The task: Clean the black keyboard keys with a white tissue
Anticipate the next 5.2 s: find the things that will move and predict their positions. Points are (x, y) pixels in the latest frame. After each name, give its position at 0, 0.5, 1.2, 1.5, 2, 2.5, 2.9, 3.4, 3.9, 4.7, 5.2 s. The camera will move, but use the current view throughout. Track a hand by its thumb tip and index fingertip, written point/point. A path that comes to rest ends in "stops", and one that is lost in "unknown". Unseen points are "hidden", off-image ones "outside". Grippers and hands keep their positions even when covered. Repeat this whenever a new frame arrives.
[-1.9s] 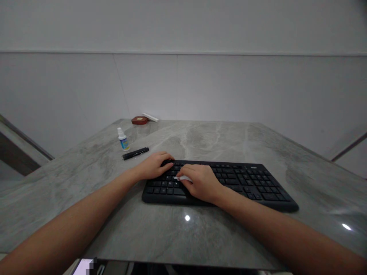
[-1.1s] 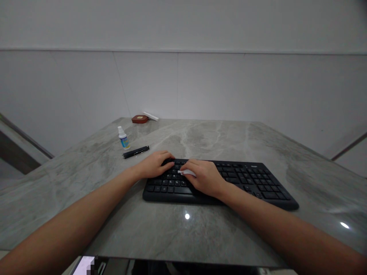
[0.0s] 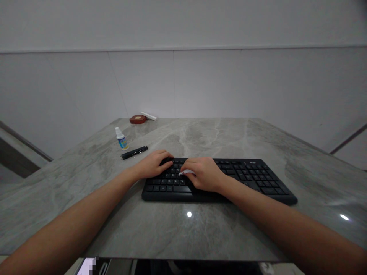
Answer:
white tissue: (188, 172) (184, 178) (182, 171) (181, 172) (182, 176) (185, 172) (184, 173) (183, 178) (186, 171) (190, 169) (188, 174)
right hand: (185, 173)/(181, 173) (189, 176)/(183, 177) (179, 171)/(176, 171) (179, 173)/(175, 173) (182, 178)/(175, 175) (185, 175)/(179, 171) (184, 175)/(178, 173) (183, 179)/(176, 176) (185, 174)/(180, 169) (190, 172)/(184, 166) (189, 176)/(182, 170)

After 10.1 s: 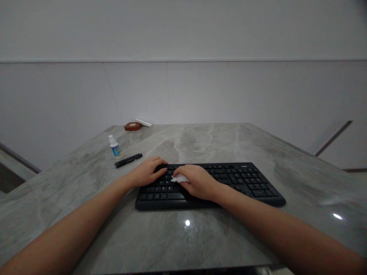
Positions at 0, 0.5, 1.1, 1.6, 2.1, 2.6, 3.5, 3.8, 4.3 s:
left hand: (167, 170)/(169, 168) (167, 170)/(169, 168) (167, 170)/(169, 168) (167, 169)/(169, 168) (167, 169)/(169, 167) (167, 169)/(170, 167) (170, 173)/(176, 173) (169, 171)/(172, 168) (170, 172)/(173, 168)
right hand: (180, 181)/(174, 177) (185, 184)/(177, 182) (184, 182)/(182, 182) (187, 181)/(178, 179) (185, 184)/(177, 182) (184, 179)/(180, 178) (180, 180)/(177, 181) stops

